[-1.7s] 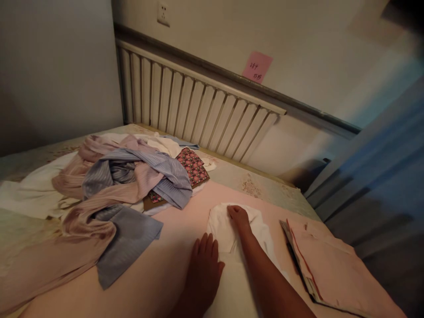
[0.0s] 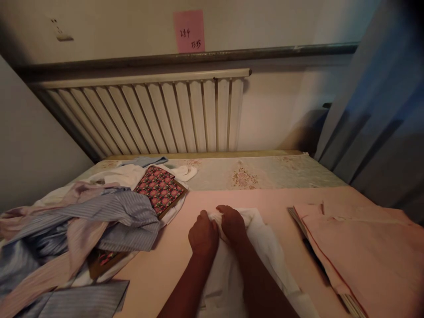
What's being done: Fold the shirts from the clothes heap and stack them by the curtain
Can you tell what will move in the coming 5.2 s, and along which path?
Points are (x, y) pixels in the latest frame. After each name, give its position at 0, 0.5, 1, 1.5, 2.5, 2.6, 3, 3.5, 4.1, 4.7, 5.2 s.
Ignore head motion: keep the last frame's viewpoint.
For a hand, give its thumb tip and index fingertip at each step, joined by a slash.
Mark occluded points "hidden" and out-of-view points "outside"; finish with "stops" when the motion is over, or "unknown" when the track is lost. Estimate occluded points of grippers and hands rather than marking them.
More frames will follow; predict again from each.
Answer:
white shirt: (232, 274) (231, 276) (230, 276) (227, 277) (227, 278) (227, 278) (228, 280) (228, 280) (229, 281) (233, 305) (255, 296)
left hand: (211, 221)/(207, 219) (210, 222)/(207, 220) (202, 229)/(204, 228) (203, 218)/(202, 225) (202, 225)/(201, 223) unknown
right hand: (225, 217)/(217, 208) (227, 215)/(219, 207) (229, 213)/(222, 208) (210, 225)/(205, 225) (211, 226)/(210, 225) (211, 225)/(210, 224) (212, 223)/(211, 222) (212, 220)/(210, 222) (215, 215)/(209, 212) (232, 197)/(226, 194) (280, 224)/(275, 223)

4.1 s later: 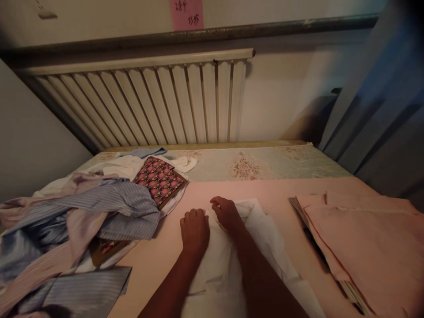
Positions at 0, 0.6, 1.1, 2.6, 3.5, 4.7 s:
white shirt: (229, 268) (232, 290) (254, 282) (252, 272) stops
left hand: (204, 216)/(202, 216) (203, 217)/(202, 218) (204, 207)/(202, 205) (201, 210)/(205, 213) stops
right hand: (215, 206)/(209, 203) (232, 187)/(226, 184) (281, 214)/(276, 213) (261, 205)/(259, 205) (258, 212)/(247, 211) (258, 206)/(259, 208)

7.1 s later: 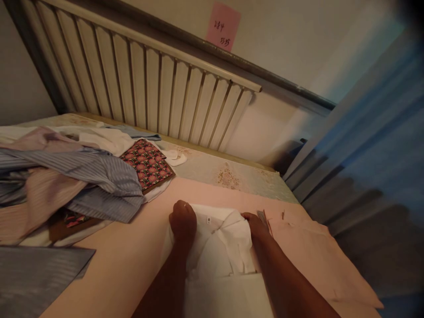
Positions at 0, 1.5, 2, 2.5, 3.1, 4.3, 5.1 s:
white shirt: (219, 270) (216, 270) (217, 269) (218, 270) (210, 272) stops
right hand: (239, 223)/(238, 222) (234, 213)/(232, 211) (236, 208)/(232, 210) unknown

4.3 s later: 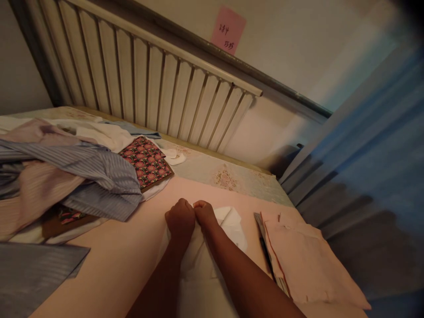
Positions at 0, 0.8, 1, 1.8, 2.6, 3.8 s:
white shirt: (205, 272) (206, 269) (207, 271) (204, 293) (204, 317) (216, 307)
left hand: (185, 203)/(186, 207) (187, 206)/(187, 206) (189, 206)/(187, 205) (184, 201)/(179, 197) outside/(161, 287) (212, 252)/(210, 239)
right hand: (193, 211)/(193, 209) (235, 276)/(225, 257) (240, 316)/(230, 295) outside/(234, 291) stops

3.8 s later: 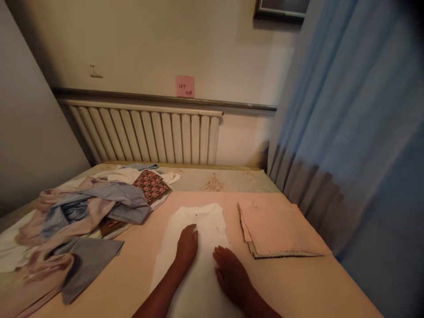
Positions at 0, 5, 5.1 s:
white shirt: (200, 263) (195, 244) (195, 244)
left hand: (194, 231)/(195, 225) (214, 213)/(216, 211) (214, 213)/(216, 212)
right hand: (222, 270)/(213, 255) (203, 200)/(203, 202) (208, 199)/(210, 202)

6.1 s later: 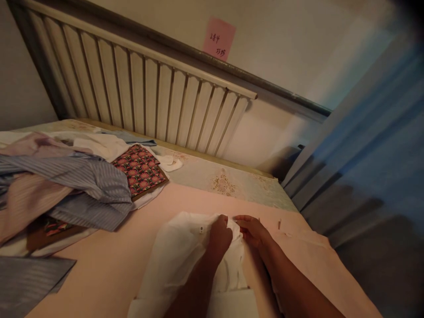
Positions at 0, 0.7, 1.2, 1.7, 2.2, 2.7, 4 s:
right hand: (236, 221)/(236, 219) (234, 216)/(229, 214) (234, 220)/(228, 222) (230, 221)/(228, 217) (234, 219)/(230, 212) (239, 228)/(235, 225) (228, 247)/(223, 232)

